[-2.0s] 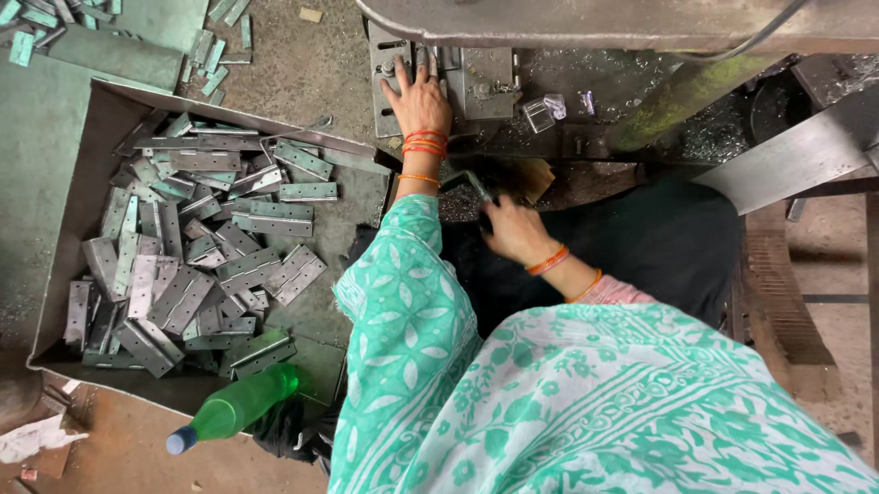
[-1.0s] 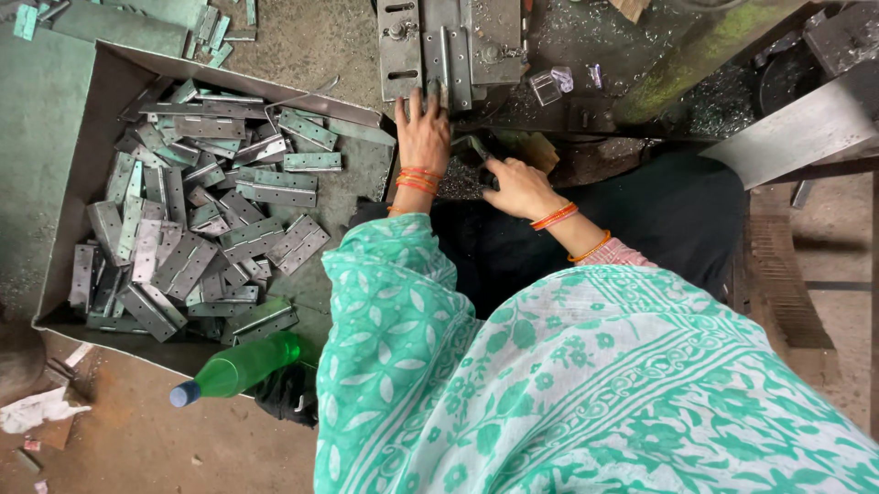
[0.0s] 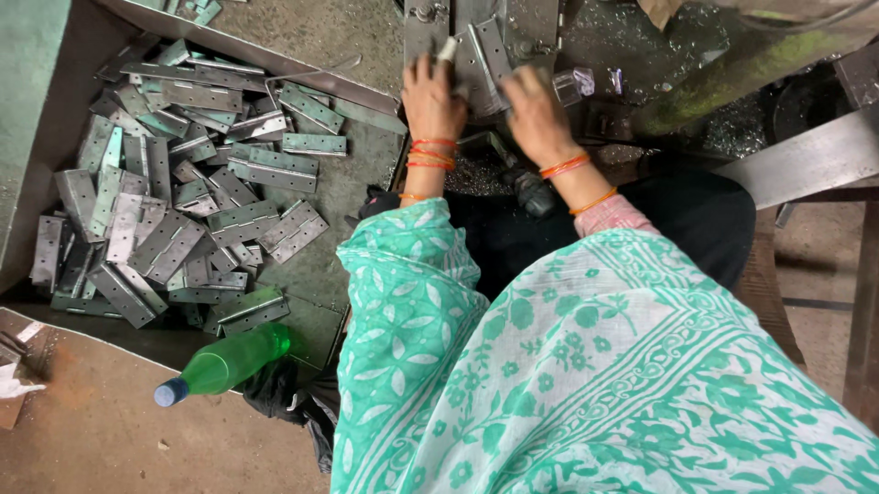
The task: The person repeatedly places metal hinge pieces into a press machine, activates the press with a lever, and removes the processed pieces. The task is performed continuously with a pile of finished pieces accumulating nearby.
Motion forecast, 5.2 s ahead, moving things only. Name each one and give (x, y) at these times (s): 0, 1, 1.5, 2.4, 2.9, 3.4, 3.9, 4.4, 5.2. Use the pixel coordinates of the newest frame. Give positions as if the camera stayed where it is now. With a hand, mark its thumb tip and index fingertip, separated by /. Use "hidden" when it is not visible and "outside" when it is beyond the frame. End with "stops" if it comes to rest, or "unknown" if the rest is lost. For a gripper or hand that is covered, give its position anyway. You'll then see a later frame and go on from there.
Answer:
press lever with black grip: (514, 167) (507, 152) (512, 166) (515, 154) (521, 176) (518, 178) (534, 161) (518, 151) (533, 162)
steel hinge: (483, 62) (481, 45) (486, 36) (501, 14) (503, 19) outside outside stops
steel hinge: (293, 231) (293, 231) (293, 231) (293, 231) (293, 231) (293, 231) (293, 231) (325, 228) (377, 141)
left hand: (460, 90)/(443, 56) (475, 72)/(474, 54) (490, 61)/(479, 38) (506, 52)/(497, 34) (510, 68)/(495, 38) (500, 34)/(486, 10) (429, 116)/(420, 99) (301, 232)/(292, 213) (383, 150)/(366, 146)
right hand: (518, 114)/(503, 83) (516, 190)/(519, 163) (523, 209)/(521, 175) (526, 198)/(529, 171) (529, 222)/(526, 187) (514, 214)/(512, 186) (534, 210)/(531, 185) (510, 201)/(510, 178) (543, 203)/(542, 181)

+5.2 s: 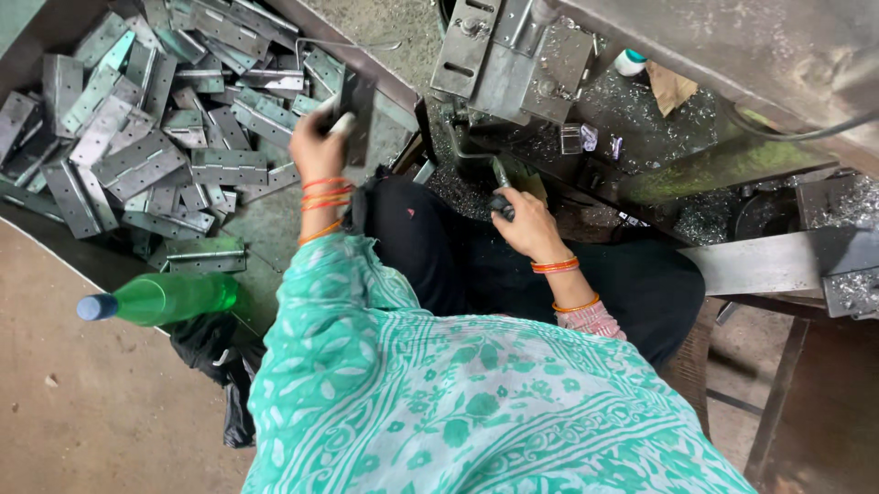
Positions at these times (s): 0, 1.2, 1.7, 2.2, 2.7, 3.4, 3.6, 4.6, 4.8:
press lever with black grip: (500, 181) (496, 184) (495, 179) (493, 199) (490, 194) (488, 195) (488, 195) (482, 197) (484, 202)
steel hinge: (353, 115) (504, 54) (503, 62) (506, 45) (511, 27) (506, 24) (504, 28) (484, 105) (469, 128)
left hand: (349, 116)/(332, 108) (513, 104)/(501, 76) (488, 106)/(482, 93) (493, 89)/(485, 85) (502, 62)/(497, 48) (501, 51)/(495, 19) (497, 56)/(489, 35) (467, 143)/(464, 133) (454, 145)/(453, 125)
right hand: (493, 215)/(498, 194) (491, 226)/(498, 196) (492, 216)/(499, 188) (482, 236)/(488, 205) (479, 228)/(483, 199) (476, 224)/(479, 197) (472, 231)/(474, 205) (469, 236)/(480, 214) (480, 215)/(490, 192)

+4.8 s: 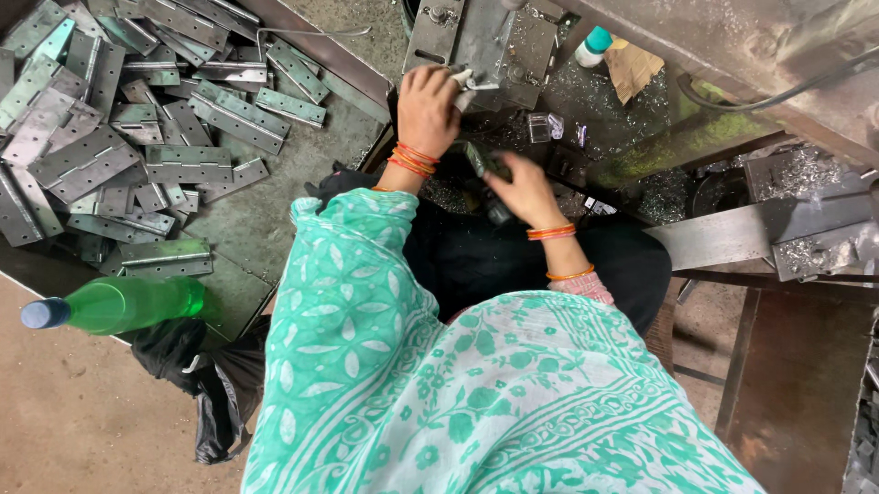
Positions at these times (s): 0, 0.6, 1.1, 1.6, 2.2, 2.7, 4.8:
press lever with black grip: (482, 167) (482, 159) (482, 159) (472, 168) (472, 168) (475, 144) (469, 141)
steel hinge: (470, 86) (491, 61) (471, 42) (473, 31) (478, 10) outside outside
left hand: (460, 99)/(459, 77) (448, 50)/(435, 21) (470, 91)/(459, 57) (472, 75)/(464, 46) (472, 47)/(462, 39) (475, 33)/(478, 17) (287, 109)/(280, 90)
right hand: (485, 174)/(493, 152) (512, 87)/(514, 77) (481, 102)/(485, 84) (462, 208)/(465, 178) (464, 204)/(466, 176) (473, 180)/(479, 156) (471, 167)/(476, 146)

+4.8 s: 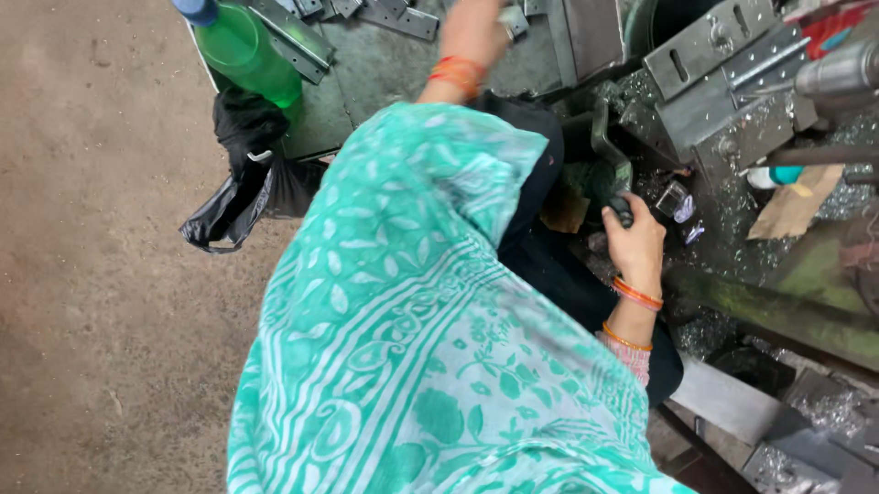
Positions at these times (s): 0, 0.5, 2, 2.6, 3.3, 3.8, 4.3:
press lever with black grip: (618, 181) (614, 161) (633, 188) (591, 202) (589, 196) (605, 187) (607, 189)
steel hinge: (294, 43) (279, 6) (705, 101) (715, 87) (731, 75) (746, 68) (731, 83)
left hand: (502, 18)/outside (332, 8)/outside (650, 158)/(704, 126) (671, 141)/(704, 103) (692, 108)/(708, 78) (709, 92)/(726, 80) (700, 111)/(713, 86)
right hand: (606, 208)/(624, 193) (601, 190)/(617, 177) (603, 216)/(624, 202) (556, 227)/(580, 205) (553, 224)/(574, 205) (576, 214)/(601, 200) (580, 219)/(603, 201)

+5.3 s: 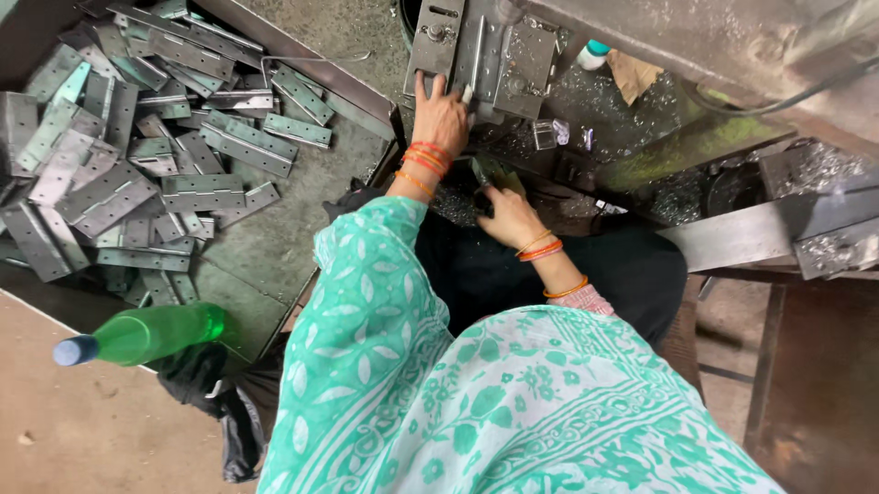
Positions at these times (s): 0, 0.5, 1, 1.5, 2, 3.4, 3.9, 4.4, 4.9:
press lever with black grip: (481, 178) (480, 187) (485, 186) (485, 186) (477, 167) (481, 199) (478, 172) (479, 179) (476, 194)
steel hinge: (478, 58) (476, 86) (479, 103) (456, 71) (474, 62) (479, 56) (482, 31) (482, 37) (480, 24)
left hand: (472, 114)/(466, 96) (463, 122)/(462, 106) (438, 90)/(436, 75) (463, 98)/(451, 75) (475, 112)/(465, 75) (473, 84)/(469, 62) (474, 67)/(475, 56) (482, 86)/(468, 71) (479, 60)/(466, 48)
right hand: (481, 218)/(484, 190) (476, 223)/(484, 197) (497, 142)/(510, 113) (478, 131)/(473, 100) (475, 209)/(480, 177) (473, 241)/(473, 211) (478, 205)/(483, 182) (479, 216)/(483, 186) (466, 235)/(466, 208)

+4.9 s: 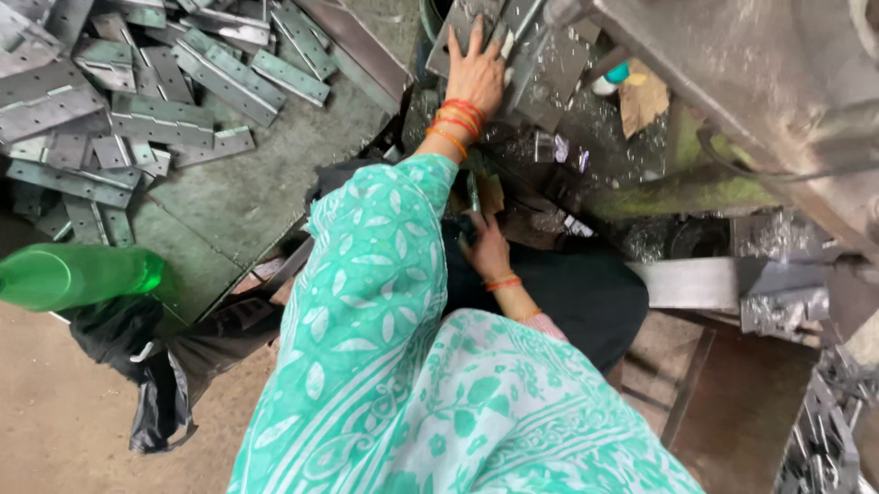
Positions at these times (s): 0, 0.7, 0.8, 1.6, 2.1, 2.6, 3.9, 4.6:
press lever with black grip: (474, 199) (473, 158) (470, 155) (472, 172) (481, 174) (487, 178) (480, 185) (478, 190)
steel hinge: (217, 145) (217, 145) (204, 140) (260, 139) (293, 139) (494, 82) (513, 48) (521, 34)
left hand: (514, 63)/(502, 46) (248, 106)/(241, 94) (227, 106)/(220, 82) (286, 133)/(279, 119) (278, 148)/(274, 113) (491, 75)/(496, 48) (503, 88)/(499, 63) (500, 67)/(513, 42)
right hand: (457, 239)/(462, 212) (478, 188)/(485, 167) (475, 184)/(482, 163) (477, 202)/(482, 182) (480, 206)/(486, 187) (487, 210)/(496, 186) (469, 229)/(480, 198) (468, 230)/(477, 198)

